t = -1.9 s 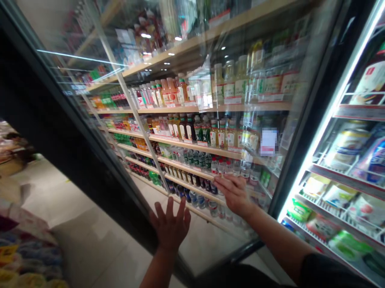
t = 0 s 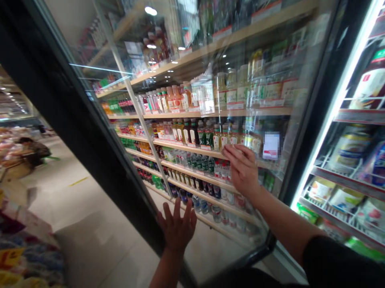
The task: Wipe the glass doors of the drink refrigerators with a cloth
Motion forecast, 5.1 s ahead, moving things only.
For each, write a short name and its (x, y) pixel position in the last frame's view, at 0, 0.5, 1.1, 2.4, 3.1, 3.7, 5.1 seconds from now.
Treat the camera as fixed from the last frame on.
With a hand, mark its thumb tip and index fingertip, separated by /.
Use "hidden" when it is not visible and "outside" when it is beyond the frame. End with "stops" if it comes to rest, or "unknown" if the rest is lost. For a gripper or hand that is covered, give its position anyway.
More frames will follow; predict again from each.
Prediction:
small patterned cloth: (233, 154) (222, 146) (239, 151) (222, 91) (218, 94) (199, 211) (218, 151)
left hand: (190, 208)/(191, 200) (189, 207)/(191, 200) (184, 191)/(178, 180) (190, 144)/(178, 106) (188, 143)/(174, 105) (198, 147)/(179, 109) (202, 164)/(215, 154)
right hand: (232, 164)/(224, 153) (221, 158)/(208, 148) (237, 158)/(231, 146) (225, 105)/(204, 91) (223, 107)/(207, 86) (198, 222)/(186, 222) (225, 161)/(224, 133)

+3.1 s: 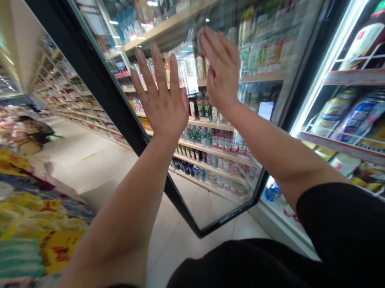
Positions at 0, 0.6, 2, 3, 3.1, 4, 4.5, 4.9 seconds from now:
small patterned cloth: (209, 45) (195, 159) (209, 104) (169, 46) (193, 96) (176, 162) stops
left hand: (184, 93)/(171, 54) (192, 93)/(175, 58) (196, 114)/(206, 105) (183, 85)/(187, 56) (195, 110)/(205, 91) (186, 169)/(180, 157) (180, 168)/(181, 155) (181, 170)/(182, 155)
right hand: (213, 57)/(199, 37) (194, 166)/(185, 165) (216, 115)/(216, 88) (222, 111)/(223, 89) (222, 110)/(223, 89) (220, 110)/(220, 90) stops

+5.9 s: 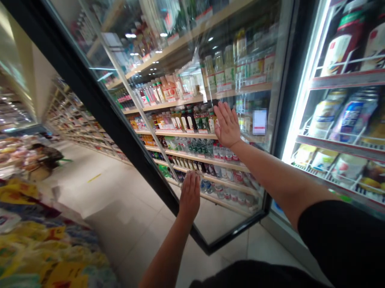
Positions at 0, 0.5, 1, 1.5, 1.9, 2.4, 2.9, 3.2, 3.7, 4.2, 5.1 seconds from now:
small patterned cloth: (192, 178) (202, 151) (192, 143) (187, 122) (191, 112) (183, 122) (162, 116) (187, 139) (189, 118) (198, 102) (188, 118)
left hand: (196, 187)/(200, 174) (202, 160)/(210, 147) (192, 150)/(201, 135) (191, 136)/(200, 121) (194, 123)/(200, 109) (187, 135)/(193, 121) (173, 134)/(174, 116) (189, 148)/(196, 135) (195, 133)/(199, 117) (202, 114)/(205, 99) (193, 129)/(197, 112)
right hand: (215, 125)/(213, 107) (215, 125)/(213, 107) (214, 124)/(211, 108) (215, 125)/(212, 108) (214, 125)/(211, 108) (214, 124)/(211, 107) (214, 123)/(211, 105) (213, 124)/(211, 105) (228, 117)/(223, 101) stops

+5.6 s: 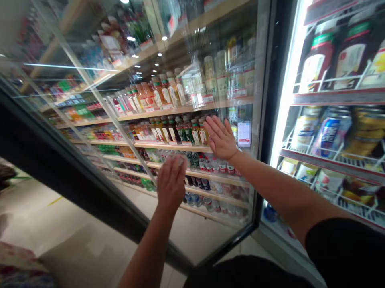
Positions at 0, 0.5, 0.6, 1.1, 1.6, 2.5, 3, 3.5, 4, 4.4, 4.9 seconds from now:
small patterned cloth: (176, 163) (172, 181) (152, 180) (128, 166) (138, 150) (136, 134) (77, 98) (138, 102) (144, 109) (178, 124) (184, 125)
left hand: (176, 172)/(183, 158) (172, 189)/(180, 177) (162, 188)/(165, 175) (148, 178)/(139, 161) (161, 163)/(150, 144) (160, 151)/(153, 130) (123, 134)/(88, 88) (163, 124)/(151, 96) (163, 129)/(156, 101) (196, 139)/(197, 119) (198, 139)/(198, 118)
right hand: (210, 139)/(202, 123) (210, 138)/(203, 122) (210, 138)/(202, 122) (210, 138)/(202, 122) (210, 139)/(202, 122) (209, 139)/(200, 125) (219, 112)/(215, 90) (219, 113)/(213, 92) (217, 113)/(213, 91) (223, 113)/(215, 93) (225, 113)/(218, 91)

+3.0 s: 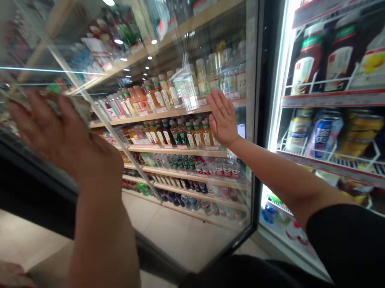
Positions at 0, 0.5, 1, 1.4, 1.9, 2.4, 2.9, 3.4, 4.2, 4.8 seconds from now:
small patterned cloth: (51, 106) (120, 109) (127, 117) (165, 131) (173, 132) (167, 122) (160, 110) (173, 121) (179, 95) (146, 113)
left hand: (107, 142)/(63, 95) (150, 131)/(135, 102) (150, 136)/(140, 108) (186, 146)/(187, 125) (188, 145)/(187, 123) unknown
right hand: (211, 116)/(205, 93) (211, 117)/(204, 96) (209, 117)/(203, 95) (215, 117)/(206, 97) (216, 117)/(208, 95) (222, 114)/(219, 91) (225, 114)/(222, 90) (226, 114)/(224, 91) stops

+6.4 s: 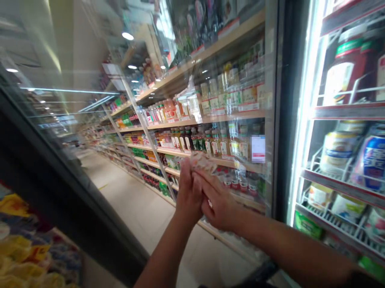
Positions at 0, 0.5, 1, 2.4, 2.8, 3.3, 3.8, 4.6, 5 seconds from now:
small patterned cloth: (202, 166) (190, 181) (189, 177) (193, 155) (195, 142) (187, 108) (167, 119) (226, 131) (240, 136)
left hand: (203, 183)/(197, 179) (160, 184)/(141, 168) (161, 182)/(143, 167) (154, 156)/(139, 138) (155, 156)/(140, 138) (154, 157)/(139, 139) (154, 157)/(139, 139) (154, 157)/(139, 139) (157, 156)/(140, 139)
right hand: (203, 195)/(195, 171) (201, 190)/(188, 182) (198, 184)/(184, 176) (197, 168)/(180, 163) (200, 155)/(182, 146) (188, 126)/(175, 111) (171, 128)/(153, 119) (228, 141)/(219, 127) (239, 148)/(234, 135)

